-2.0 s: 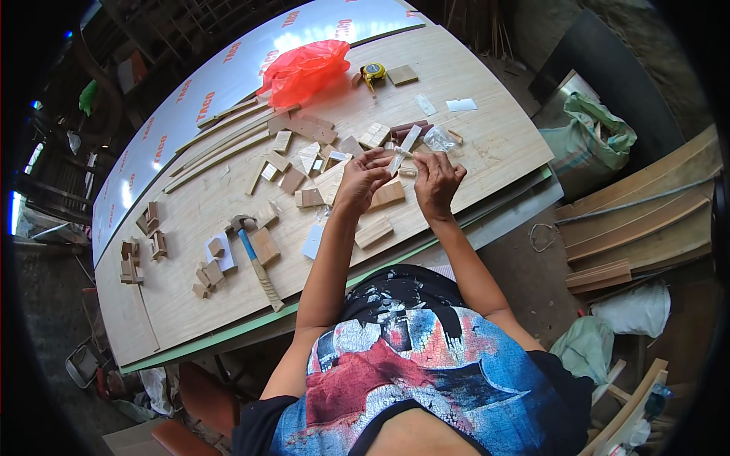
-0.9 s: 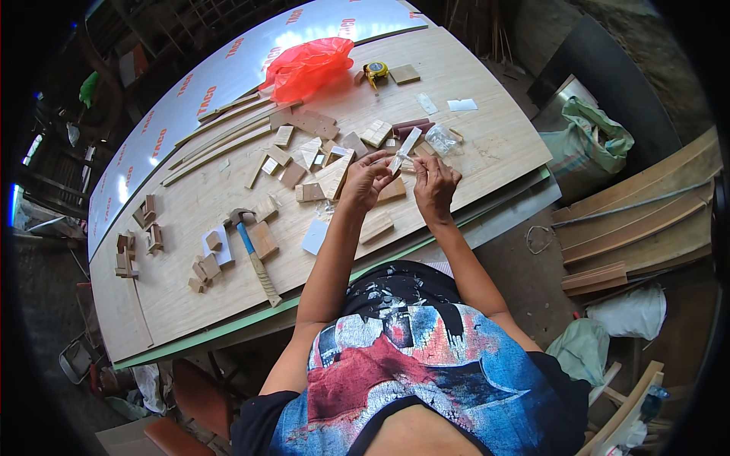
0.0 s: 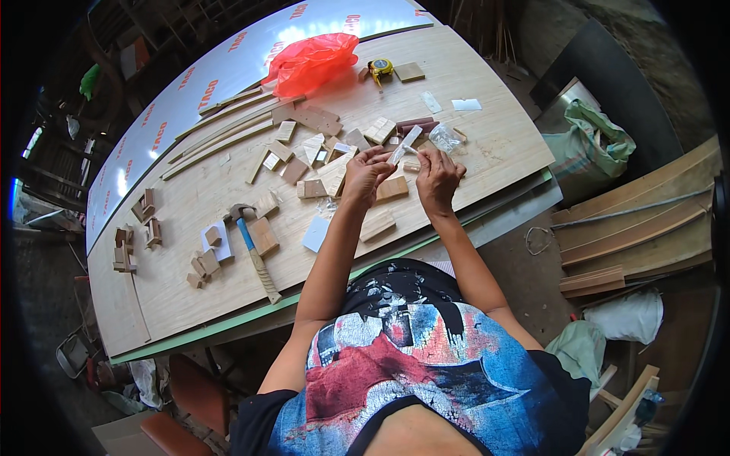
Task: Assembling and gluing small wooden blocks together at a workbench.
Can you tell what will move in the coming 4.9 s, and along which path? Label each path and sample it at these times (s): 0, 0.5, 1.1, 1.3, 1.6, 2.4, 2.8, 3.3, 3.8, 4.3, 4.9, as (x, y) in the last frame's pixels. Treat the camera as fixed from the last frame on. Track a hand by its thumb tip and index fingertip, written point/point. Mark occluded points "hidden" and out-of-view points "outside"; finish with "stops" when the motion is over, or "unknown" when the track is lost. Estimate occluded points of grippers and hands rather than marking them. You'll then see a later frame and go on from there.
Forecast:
flat wooden strip: (404, 145) (399, 142) (395, 143) (400, 144) (402, 146) (406, 164) (399, 182) (396, 183) (400, 165) (393, 162) (395, 170)
thin wooden glue applicator stick: (413, 150) (406, 158) (400, 162) (410, 151) (399, 160) (420, 142) (411, 157) (409, 162) (416, 160) (408, 162) (407, 157)
left hand: (390, 165)/(382, 149) (386, 162)/(378, 148) (384, 163)/(375, 149) (386, 164)/(378, 149) (387, 166)/(379, 150) (384, 169)/(379, 147) (382, 164)/(372, 142) (389, 163)/(379, 147) (405, 182)/(392, 164) (386, 174)/(381, 168) (386, 171)/(385, 169)
right hand: (420, 156)/(423, 156) (414, 161)/(418, 162) (408, 166)/(411, 164) (415, 157)/(418, 155) (408, 163)/(410, 161) (429, 145)/(431, 143) (407, 164)/(405, 169) (401, 172)/(402, 179) (407, 163)/(405, 171) (417, 164)/(419, 168) (416, 162)/(419, 163)

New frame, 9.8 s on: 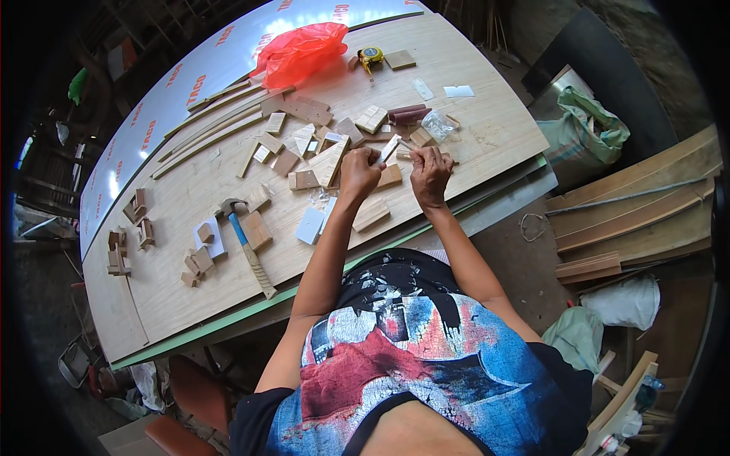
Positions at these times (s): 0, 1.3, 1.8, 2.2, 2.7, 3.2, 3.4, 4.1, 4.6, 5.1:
flat wooden strip: (387, 150) (386, 156) (390, 156) (387, 153) (389, 156) (392, 157) (390, 159) (389, 153) (403, 156) (429, 159)
thin wooden glue applicator stick: (407, 146) (404, 151) (409, 146) (403, 151) (405, 147) (415, 144) (404, 148) (412, 150) (457, 148) (453, 142)
left hand: (382, 166)/(374, 157) (380, 168)/(377, 159) (383, 169)/(381, 162) (381, 167)/(377, 158) (384, 168)/(381, 161) (388, 172)/(381, 163) (389, 171)/(383, 163) (384, 168)/(378, 161) (396, 171)/(394, 166) (425, 172)/(418, 167)
right hand: (411, 152)/(416, 152) (414, 155)/(418, 155) (418, 152)/(421, 153) (414, 155)/(417, 155) (412, 155)/(416, 154) (421, 151)/(425, 152) (413, 154)/(416, 155) (422, 155)/(423, 153) (460, 159)/(461, 152) (458, 152)/(457, 146)

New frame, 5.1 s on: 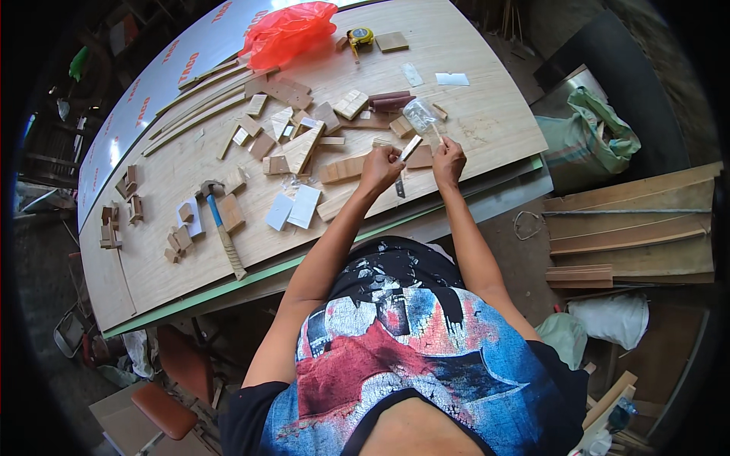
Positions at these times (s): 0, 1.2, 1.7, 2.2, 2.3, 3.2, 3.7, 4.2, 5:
flat wooden strip: (408, 149) (397, 132) (383, 132) (342, 146) (339, 148) (342, 161) stops
thin wooden glue applicator stick: (438, 133) (414, 89) hidden hidden hidden hidden hidden hidden hidden
left hand: (402, 164)/(396, 157) (400, 147)/(394, 146) (390, 146)/(385, 144) (350, 153)/(347, 150) (345, 155)/(342, 152) (326, 176)/(320, 152) (327, 175)/(320, 153) (326, 175)/(321, 156) (331, 174)/(325, 157)
right hand: (443, 144)/(443, 137) (420, 92)/(418, 87) (415, 87)/(411, 75) (363, 159)/(362, 139) (358, 161)/(357, 141) (366, 158)/(359, 144) stops

